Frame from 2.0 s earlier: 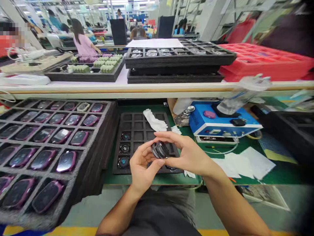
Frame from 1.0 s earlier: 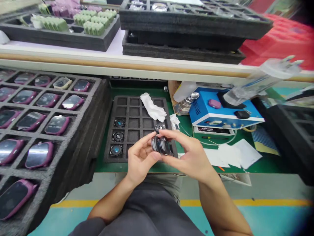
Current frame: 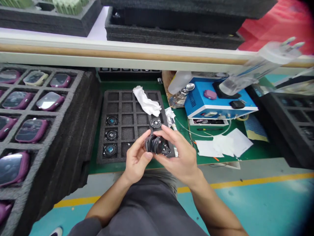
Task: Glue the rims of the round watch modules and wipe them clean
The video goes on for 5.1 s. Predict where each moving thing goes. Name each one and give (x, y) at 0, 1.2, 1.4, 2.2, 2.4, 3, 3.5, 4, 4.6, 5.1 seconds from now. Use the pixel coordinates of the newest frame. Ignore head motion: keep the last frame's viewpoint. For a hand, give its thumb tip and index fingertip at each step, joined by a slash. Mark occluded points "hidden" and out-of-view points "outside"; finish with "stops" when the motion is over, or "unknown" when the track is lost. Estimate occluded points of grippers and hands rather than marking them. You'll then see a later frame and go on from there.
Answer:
stack of round black watch modules: (155, 144) (150, 150) (148, 144) (140, 133) (140, 132) (146, 135) (148, 138) (147, 140) stops
round black watch module with silver center: (156, 123) (156, 123) (156, 123) (156, 123) (155, 123) (158, 136) (158, 141) (157, 142) (156, 143) (155, 144)
left hand: (152, 152)/(150, 131) (152, 158)/(146, 139) (148, 151)/(144, 135) (138, 137)/(136, 124) (139, 137)/(136, 125) (147, 142)/(141, 126) (150, 146)/(144, 129) (149, 148)/(144, 131) (148, 148)/(143, 131) (150, 150)/(143, 132)
right hand: (155, 147)/(160, 125) (149, 155)/(154, 132) (148, 150)/(152, 127) (158, 127)/(151, 114) (158, 127)/(151, 114) (156, 143)/(158, 118) (157, 149)/(158, 123) (156, 149)/(155, 125) (155, 150)/(153, 126) (154, 151)/(152, 127)

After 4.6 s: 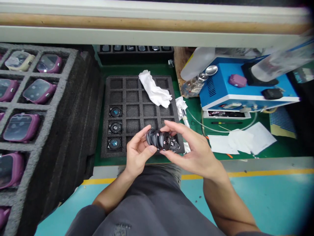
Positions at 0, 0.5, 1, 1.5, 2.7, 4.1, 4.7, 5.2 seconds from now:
stack of round black watch modules: (154, 138) (153, 139) (157, 138) (160, 138) (135, 151) (122, 147) (128, 146) (125, 146)
round black watch module with silver center: (164, 140) (163, 141) (165, 140) (168, 140) (166, 123) hidden (165, 119) (165, 119)
round black watch module with blue center: (115, 112) (115, 112) (115, 112) (115, 112) (115, 112) (138, 132) (142, 139) (140, 136)
left hand: (157, 147)/(150, 127) (159, 149)/(150, 127) (162, 148)/(153, 127) (167, 149)/(157, 127) (135, 161)/(131, 139) (123, 156)/(116, 135) (128, 154)/(122, 134) (126, 154)/(119, 135)
right hand: (164, 149)/(164, 122) (162, 149)/(161, 123) (165, 148)/(166, 123) (169, 148)/(171, 123) (157, 128)/(152, 115) (144, 141)/(135, 117) (150, 146)/(140, 121) (148, 143)/(140, 118)

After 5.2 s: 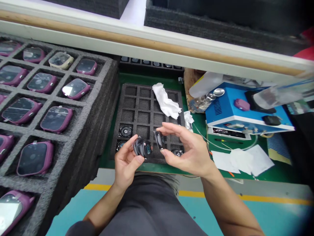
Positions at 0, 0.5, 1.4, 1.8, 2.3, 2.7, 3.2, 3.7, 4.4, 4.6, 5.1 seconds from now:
stack of round black watch modules: (142, 147) (135, 163) (126, 154) (133, 153) (134, 154) (137, 177) (126, 183) (124, 167) (136, 153) stops
round black watch module with blue center: (159, 140) (125, 117) stops
round black watch module with silver center: (126, 131) (126, 131) (141, 137) (152, 143) (151, 139) (124, 134) stops
round black watch module with blue center: (121, 146) (121, 146) (121, 146) (121, 146) (121, 146) (121, 146) (130, 143) (142, 139) (153, 145) (153, 147) (153, 148)
left hand: (143, 156)/(137, 136) (137, 173)/(130, 151) (126, 162)/(118, 143) (134, 161)/(125, 142) (135, 163)/(127, 143) (139, 191)/(133, 163) (129, 197)/(121, 170) (123, 177)/(117, 155) (138, 161)/(129, 142) stops
right hand: (165, 148)/(163, 123) (127, 121)/(126, 115) (146, 145)/(142, 120) (157, 152)/(157, 125) (154, 146)/(155, 121) (128, 138)/(122, 129) (122, 152)/(116, 144) (143, 132)/(142, 135) (154, 135)/(153, 148) (155, 136)/(152, 149) (154, 139)/(153, 151)

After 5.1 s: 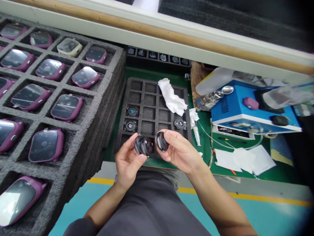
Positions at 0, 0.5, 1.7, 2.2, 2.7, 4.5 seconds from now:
stack of round black watch modules: (144, 145) (137, 145) (196, 182) (196, 176) (186, 95) hidden
round black watch module with blue center: (162, 141) (158, 139) (156, 134) stops
left hand: (146, 154)/(136, 135) (138, 152)/(129, 135) (199, 195)/(189, 160) (203, 194)/(191, 157) (146, 135)/(135, 118) unknown
right hand: (164, 131)/(161, 144) (159, 135)/(157, 134) (195, 190)/(200, 171) (195, 185)/(195, 168) (179, 104)/(184, 89) unknown

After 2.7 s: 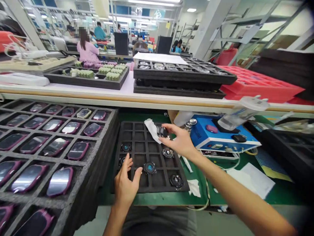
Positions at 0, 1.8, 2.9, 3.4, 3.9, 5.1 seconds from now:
round black watch module with blue center: (150, 168) (150, 168) (150, 168) (150, 168) (150, 168) (147, 158)

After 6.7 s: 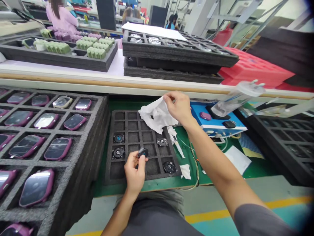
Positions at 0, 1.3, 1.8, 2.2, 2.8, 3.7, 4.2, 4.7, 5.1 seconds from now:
round black watch module with blue center: (143, 153) (146, 156) (147, 159) (149, 162) (150, 157) (150, 159) (149, 163) (148, 160) (151, 159)
large white wiping cloth: (157, 115) (154, 123) stops
small white wipe: hidden (154, 145) (149, 149) (147, 149) (154, 149) (157, 153) (151, 152) (151, 152) (156, 157)
left hand: (144, 155)/(143, 155) (147, 158)/(146, 154) (147, 159)/(147, 154) (148, 159)/(149, 157) (148, 160)/(148, 153) (150, 161)/(150, 155) stops
right hand: (165, 97)/(162, 99) (158, 143)/(153, 138) (150, 152)/(148, 151) (152, 155)/(148, 155) (162, 149)/(161, 151) (159, 152)/(157, 147) (154, 154)/(151, 156) (153, 155)/(150, 157) (159, 153)/(157, 153)

